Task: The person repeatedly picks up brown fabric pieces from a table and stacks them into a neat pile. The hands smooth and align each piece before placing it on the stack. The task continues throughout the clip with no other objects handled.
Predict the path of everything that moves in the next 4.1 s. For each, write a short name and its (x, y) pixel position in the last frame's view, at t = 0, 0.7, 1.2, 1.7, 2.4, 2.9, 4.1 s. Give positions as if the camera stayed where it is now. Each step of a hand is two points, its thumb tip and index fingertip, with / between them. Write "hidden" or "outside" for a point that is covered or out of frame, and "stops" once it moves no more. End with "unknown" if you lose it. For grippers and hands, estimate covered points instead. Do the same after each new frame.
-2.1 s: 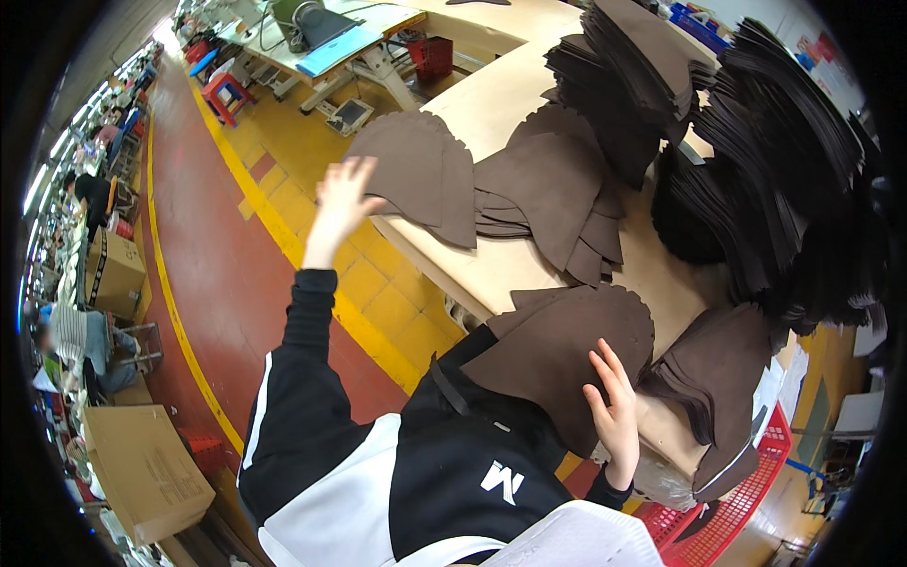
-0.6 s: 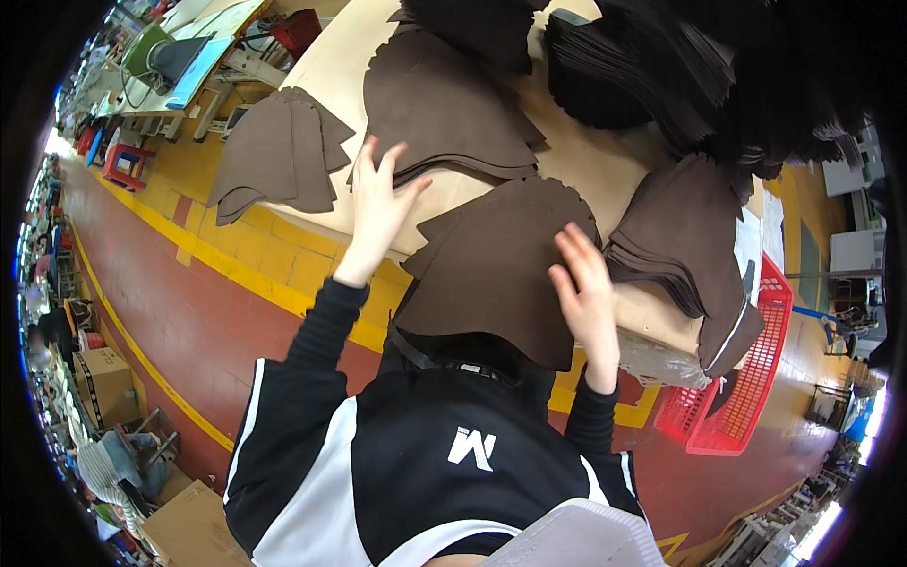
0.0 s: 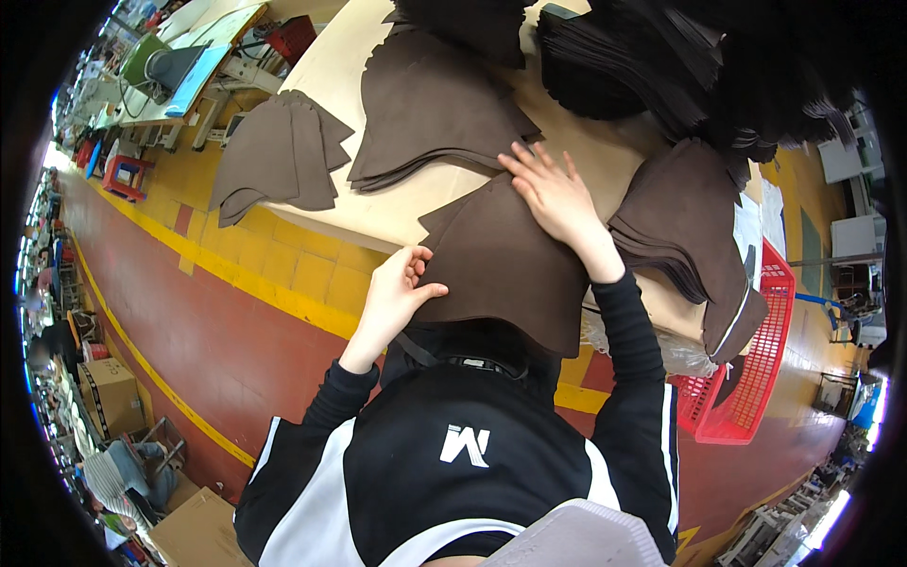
stack of brown fabric pieces: (502, 266) (517, 256) (524, 252) (509, 244) stops
brown fabric piece: (502, 264) (517, 253) (521, 236) (509, 227) (511, 227) (510, 225) (443, 96)
left hand: (443, 290)/(429, 261) (435, 308)/(448, 238) (455, 297)/(444, 213) (442, 252)/(429, 212) (448, 241)/(442, 220) (443, 242)/(439, 224) (460, 258)/(444, 217)
right hand: (514, 184)/(505, 158) (523, 350)/(577, 288) (535, 336)/(595, 275) (554, 288)/(567, 244) (518, 177)/(535, 132) (493, 237)/(478, 196) (517, 233)/(503, 199)

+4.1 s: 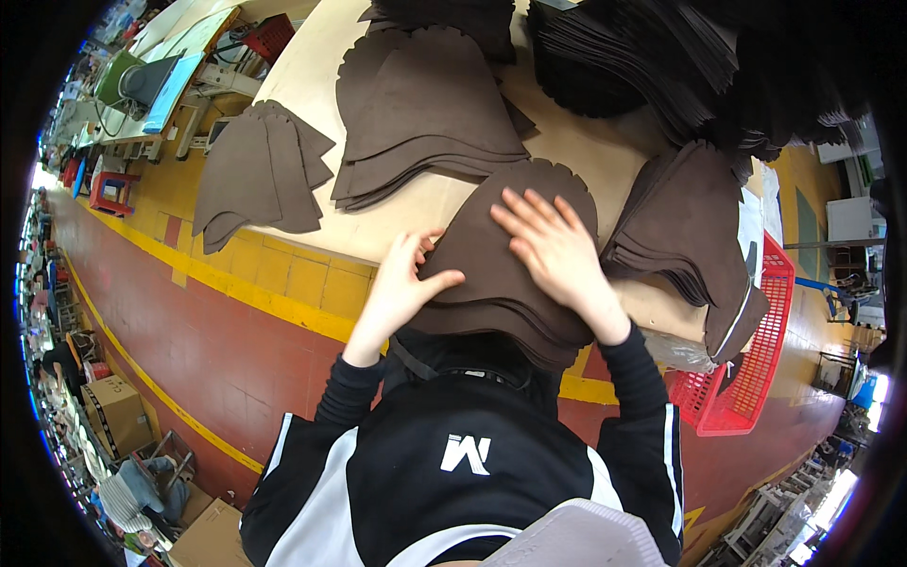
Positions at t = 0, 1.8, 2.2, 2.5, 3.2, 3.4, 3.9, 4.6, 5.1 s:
brown fabric piece: hidden (512, 246) (517, 246) (517, 242) (423, 102) (423, 102) hidden hidden hidden
brown fabric piece: hidden hidden hidden hidden (519, 249) (512, 250) (421, 98) (421, 98) hidden
brown fabric piece: hidden hidden hidden hidden hidden hidden (508, 243) (503, 182) (422, 104)
left hand: (456, 273)/(437, 229) (351, 157)/(337, 138) (466, 272)/(443, 230) (441, 231)/(433, 213) (466, 263)/(444, 227) (453, 248)/(431, 225) (349, 148)/(337, 130) (412, 168)/(403, 157) (464, 260)/(442, 218)
right hand: (514, 244)/(499, 208) (514, 321)/(496, 286) (540, 173)/(533, 143) (574, 216)/(586, 162) (546, 166)/(546, 133) (568, 191)/(587, 142) (507, 277)/(492, 242) (499, 348)/(483, 309) (526, 190)/(524, 156)

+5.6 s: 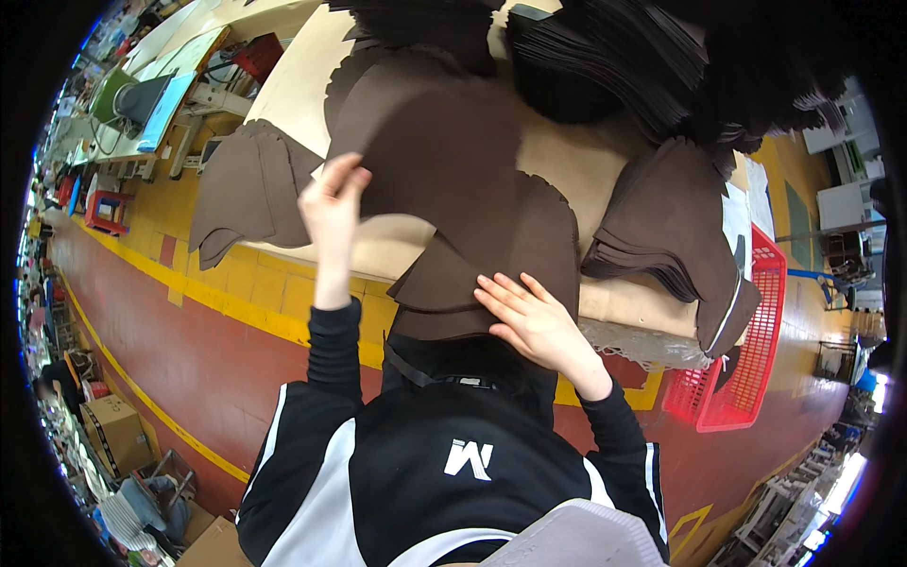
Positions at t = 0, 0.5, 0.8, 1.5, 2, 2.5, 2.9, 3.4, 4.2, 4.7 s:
brown fabric piece: (442, 163) (390, 133) (390, 133) hidden hidden hidden hidden hidden hidden hidden
brown fabric piece: (496, 255) (496, 253) (504, 258) (396, 119) (396, 119) hidden hidden hidden hidden hidden
brown fabric piece: hidden hidden hidden (493, 241) (503, 256) (397, 101) (397, 101) hidden hidden hidden
brown fabric piece: hidden hidden hidden hidden hidden (488, 256) (495, 256) (397, 102) stops
brown fabric piece: hidden hidden hidden hidden hidden hidden hidden (492, 259) (495, 257) (271, 162)
left hand: (362, 172)/(356, 156) (452, 272)/(427, 233) (451, 258)/(447, 234) (335, 134)/(324, 118) (445, 252)/(443, 225) (417, 238)/(398, 199) (449, 272)/(427, 234) (425, 258)/(421, 246) (424, 252)/(423, 241) (202, 208)/(198, 198)
right hand: (491, 332)/(478, 292) (514, 183)/(511, 150) (520, 289)/(514, 241) (492, 259)/(480, 223) (552, 220)/(568, 177) (496, 276)/(484, 241) (519, 187)/(528, 146) (494, 257)/(494, 203) (458, 301)/(465, 234) (538, 309)/(535, 262)

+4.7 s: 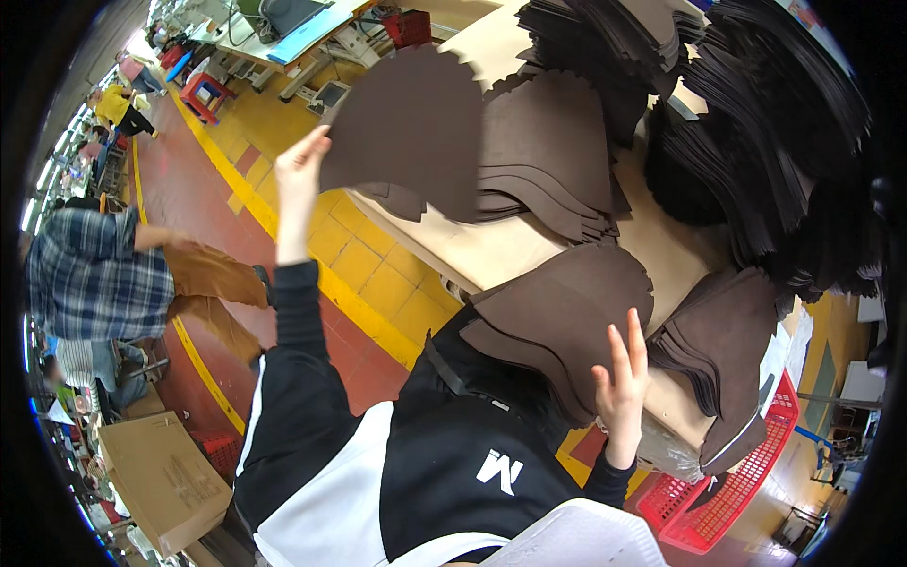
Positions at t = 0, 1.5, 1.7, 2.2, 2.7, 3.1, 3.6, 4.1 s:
brown fabric piece: (411, 130) (382, 142) (382, 142) (382, 142) (382, 142) (382, 142) hidden hidden
brown fabric piece: (570, 312) (572, 303) (564, 306) (565, 307) (565, 297) (567, 298) (389, 144) (389, 144)
brown fabric piece: hidden hidden hidden hidden hidden hidden (560, 310) (578, 308)
left hand: (326, 137)/(325, 127) (517, 270)/(515, 262) (517, 268)/(516, 260) (517, 268)/(516, 262) (505, 263)/(507, 250) (501, 256)/(504, 244) (331, 145)/(326, 121) (517, 302)/(520, 268)
right hand: (591, 367)/(610, 325) (516, 371)/(534, 308) (561, 291)/(603, 250) (565, 298)/(599, 257) (576, 322)/(610, 279) (567, 435)/(553, 381) (591, 296)/(619, 257) (521, 409)/(513, 366)

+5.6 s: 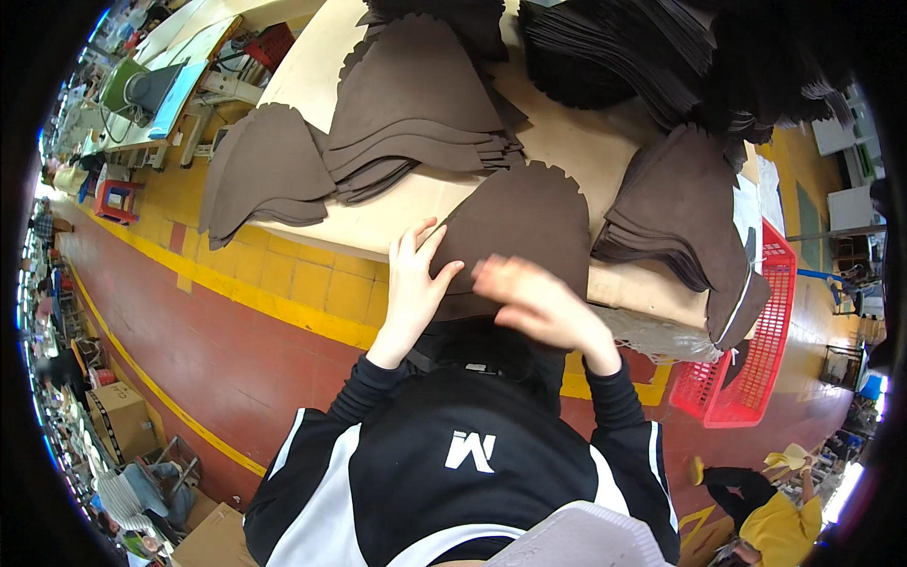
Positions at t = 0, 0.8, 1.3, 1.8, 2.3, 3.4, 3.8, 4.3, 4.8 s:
brown fabric piece: (516, 238) (298, 162) (298, 162) (298, 162) (298, 162) (298, 162) (302, 160) hidden hidden
brown fabric piece: hidden (497, 265) (505, 260) (491, 258) (491, 259) (488, 187) (413, 108) stops
left hand: (457, 264)/(444, 226) (231, 203)/(220, 184) (432, 299)/(419, 279) (422, 254)/(420, 253) (421, 254)/(418, 248) (386, 195)/(384, 190) (288, 185)/(252, 182) (259, 189)/(231, 180) (239, 172)/(225, 178)
right hand: (500, 315)/(480, 280) (519, 250)/(519, 202) (476, 367)/(466, 304) (493, 259)/(519, 200) (517, 205)/(531, 156) (562, 259)/(561, 228) (558, 266)/(556, 240) (554, 255)/(552, 228) (556, 255)/(554, 228)

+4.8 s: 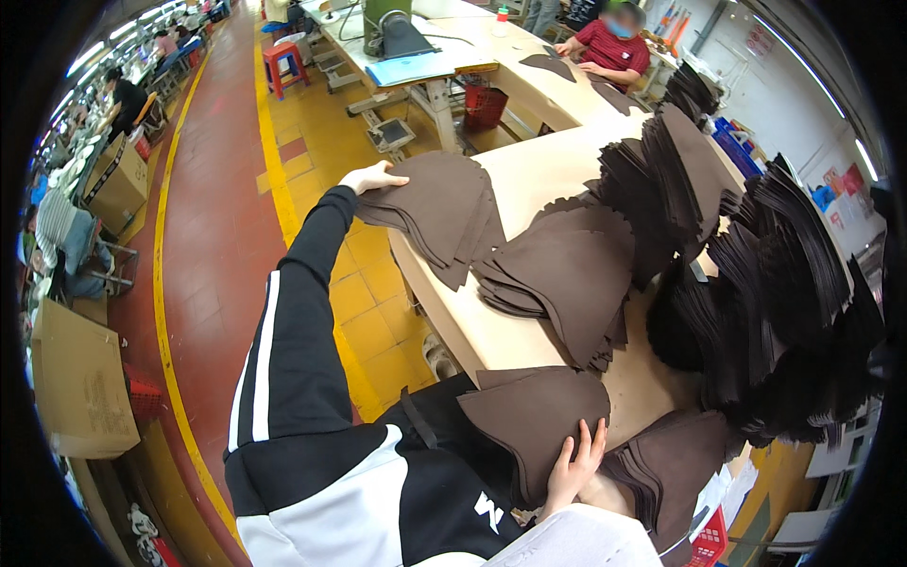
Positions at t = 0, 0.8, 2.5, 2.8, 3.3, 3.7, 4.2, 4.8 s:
stack of brown fabric pieces: (539, 422) (549, 424) (576, 413) stops
brown fabric piece: hidden hidden (534, 403) (540, 399) (580, 293) (568, 262) (568, 262) hidden
brown fabric piece: hidden hidden hidden hidden (547, 409) (546, 406) (550, 402) (597, 322)
left hand: (409, 182)/(389, 169) (452, 432)/(508, 380) (486, 363)/(488, 352) (496, 375)/(496, 353) (527, 265)/(525, 241) (496, 383)/(509, 357) (502, 366)/(509, 355) (538, 278)/(555, 261)
right hand: (569, 441)/(583, 423) (540, 496)/(562, 493) (532, 418)/(556, 390) (526, 425)/(562, 400) (530, 461)/(556, 431) (532, 412)/(546, 380) (516, 438)/(533, 405) (543, 448)/(574, 420)

